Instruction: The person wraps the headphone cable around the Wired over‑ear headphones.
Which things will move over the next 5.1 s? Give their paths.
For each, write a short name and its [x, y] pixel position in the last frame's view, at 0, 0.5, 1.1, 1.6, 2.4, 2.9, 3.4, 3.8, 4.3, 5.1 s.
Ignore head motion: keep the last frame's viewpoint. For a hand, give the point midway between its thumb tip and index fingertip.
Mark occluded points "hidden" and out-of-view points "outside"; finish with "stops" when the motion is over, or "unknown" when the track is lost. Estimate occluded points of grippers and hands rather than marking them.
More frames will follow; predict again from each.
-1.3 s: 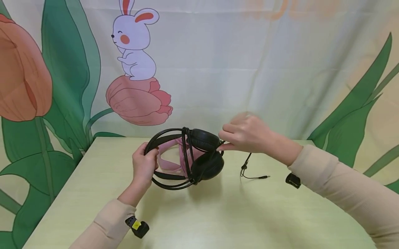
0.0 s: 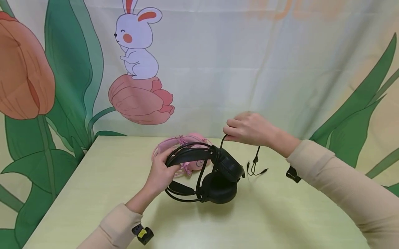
black over-ear headphones with cable: [206, 174] [210, 184] [212, 186] [214, 188] [217, 164] [207, 154] [197, 146] [190, 140] [189, 141] [182, 137]
left hand: [179, 155] [182, 165] [176, 167] [174, 168] [176, 156] [169, 150] [162, 147] [159, 143] [156, 142] [150, 140]
right hand: [220, 133] [226, 128] [221, 130] [216, 137] [222, 142] [213, 147] [205, 157] [205, 165] [203, 169] [206, 165]

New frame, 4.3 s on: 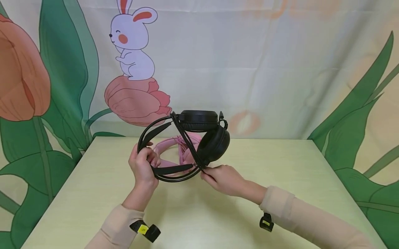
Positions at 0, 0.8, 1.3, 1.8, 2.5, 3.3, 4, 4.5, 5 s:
black over-ear headphones with cable: [185, 145] [178, 140] [177, 144] [183, 148] [189, 158] [202, 172] [207, 174] [208, 173] [199, 166]
left hand: [152, 145] [146, 143] [145, 144] [151, 145] [161, 152] [171, 160] [174, 164] [176, 164] [169, 160]
right hand: [200, 173] [202, 169] [206, 171] [211, 169] [214, 157] [209, 149] [204, 144] [204, 143] [208, 146]

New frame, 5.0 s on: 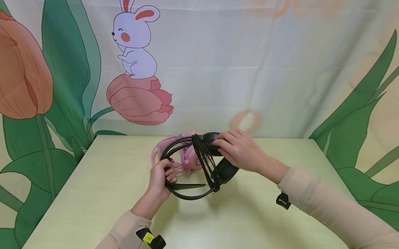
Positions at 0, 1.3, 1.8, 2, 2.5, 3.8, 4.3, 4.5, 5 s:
black over-ear headphones with cable: [201, 165] [204, 164] [204, 165] [206, 165] [211, 167] [243, 148] [254, 143] [255, 144] [255, 148]
left hand: [171, 159] [174, 161] [177, 162] [178, 163] [185, 165] [177, 165] [176, 170] [178, 169] [185, 168]
right hand: [210, 145] [211, 168] [214, 166] [215, 166] [218, 168] [243, 151] [249, 147] stops

